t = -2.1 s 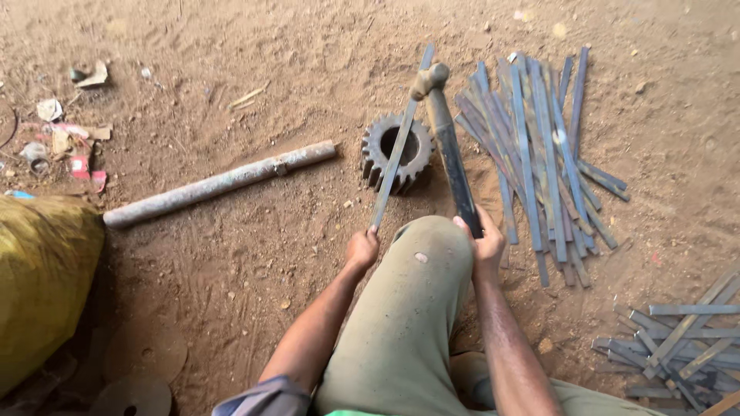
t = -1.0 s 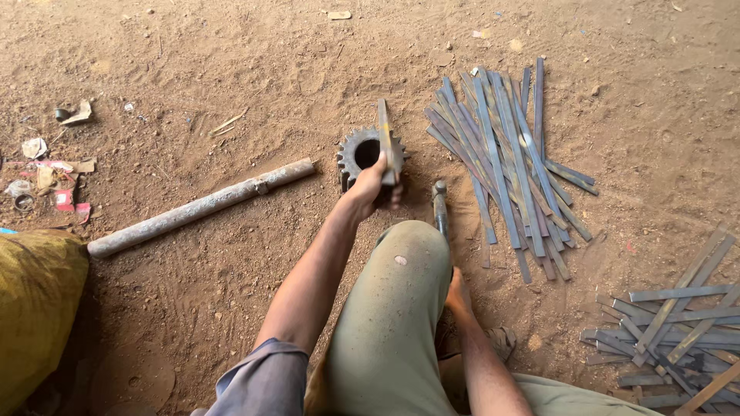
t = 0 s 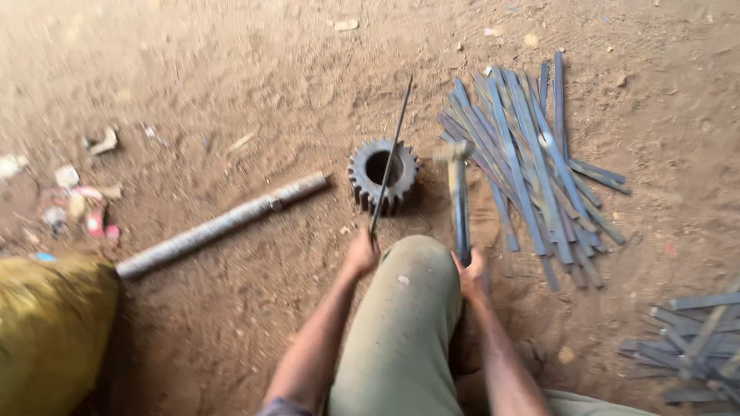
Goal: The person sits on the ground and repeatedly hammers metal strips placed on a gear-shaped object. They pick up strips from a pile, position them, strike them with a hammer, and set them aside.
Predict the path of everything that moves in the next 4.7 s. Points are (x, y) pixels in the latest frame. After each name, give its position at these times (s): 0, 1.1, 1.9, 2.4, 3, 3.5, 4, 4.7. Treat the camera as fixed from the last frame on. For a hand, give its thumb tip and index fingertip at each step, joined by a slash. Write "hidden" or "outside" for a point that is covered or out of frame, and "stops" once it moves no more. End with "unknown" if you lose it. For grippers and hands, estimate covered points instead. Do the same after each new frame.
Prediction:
ball-peen hammer with black-wrapped handle: (459, 202) (443, 162) (491, 251) (487, 255) (486, 255) (476, 258) (604, 237) (481, 255)
long flat metal strip: (392, 156) (379, 228) (391, 27) (384, 167) (411, 148) (388, 162) (379, 192) (383, 168)
left hand: (374, 235)/(369, 226) (339, 322)/(342, 349) (349, 130)/(384, 140) (384, 208)/(390, 217) (407, 165)/(432, 174) (369, 222)/(370, 223) (352, 247)/(354, 254) (375, 211)/(390, 219)
right hand: (450, 252)/(458, 255) (454, 232)/(479, 212) (476, 278)/(479, 288) (473, 283)/(474, 292) (473, 289)/(477, 296) (465, 290)/(477, 297) (472, 214)/(481, 202) (466, 305)/(481, 303)

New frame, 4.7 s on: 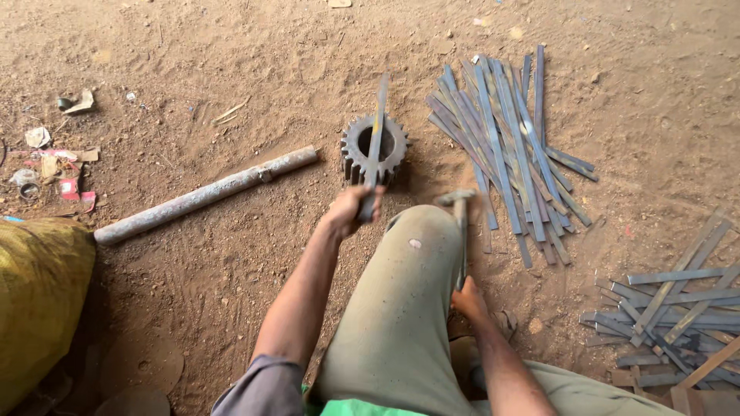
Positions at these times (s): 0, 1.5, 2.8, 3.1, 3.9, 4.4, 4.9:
ball-peen hammer with black-wrapped handle: (461, 237) (402, 167) (434, 181) (435, 195) (454, 179) (428, 157) (438, 134)
long flat metal strip: (376, 144) (358, 191) (370, 163) (384, 135) (371, 136) (361, 188) (354, 198)
left hand: (365, 186)/(379, 195) (338, 254)/(343, 287) (346, 239)/(354, 250) (382, 157)/(396, 163) (343, 227)/(342, 215) (344, 276)/(332, 278) (322, 285)/(321, 298)
right hand: (446, 284)/(459, 283) (422, 228)/(437, 207) (440, 231)/(452, 217) (439, 244)/(451, 234) (447, 231)/(457, 232) (432, 220)/(451, 199) (437, 212)/(456, 186)

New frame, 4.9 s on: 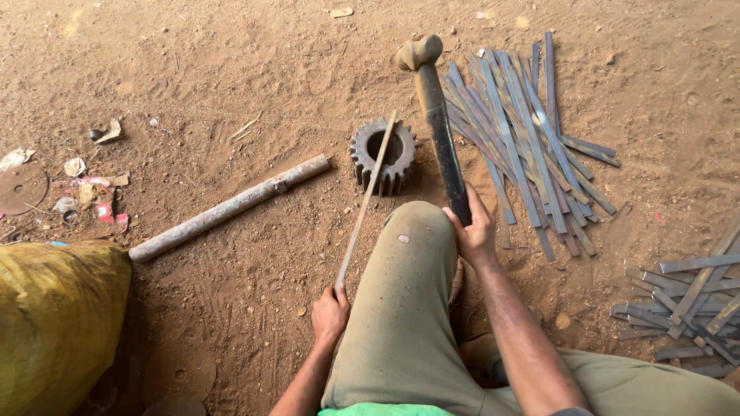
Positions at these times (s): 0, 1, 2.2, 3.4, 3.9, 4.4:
ball-peen hammer with black-wrapped handle: (439, 129) (430, 173) (426, 175) (431, 174) (435, 178) (441, 179)
long flat metal strip: (367, 200) (373, 173) (384, 134) (390, 144) (407, 119) (384, 137)
left hand: (340, 287)/(340, 300) (354, 246)/(364, 268) (374, 197)/(379, 205) (383, 173)/(392, 187) (406, 126)/(423, 144) (355, 192)/(364, 203)
right hand: (444, 207)/(463, 180) (440, 223)/(452, 200) (441, 236)/(441, 232) (445, 232)/(446, 220) (446, 236)/(448, 227) (448, 238)/(450, 231)

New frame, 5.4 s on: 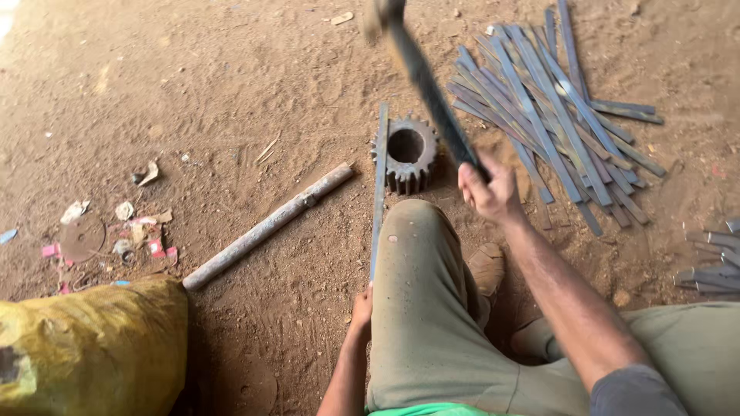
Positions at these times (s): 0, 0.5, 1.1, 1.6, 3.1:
ball-peen hammer with black-wrapped handle: (428, 90) (410, 139) (444, 169) (457, 160) (451, 162)
long flat metal strip: (378, 194) (375, 217) (373, 34) (402, 131) (412, 111)
left hand: (372, 285)/(384, 297) (371, 313)/(385, 322) (360, 150)/(349, 152) (398, 198)/(407, 207) (409, 121)/(425, 126)
right hand: (464, 171)/(458, 150) (437, 179)/(437, 170) (481, 217)/(469, 213) (481, 216)/(468, 214) (485, 215)/(473, 218)

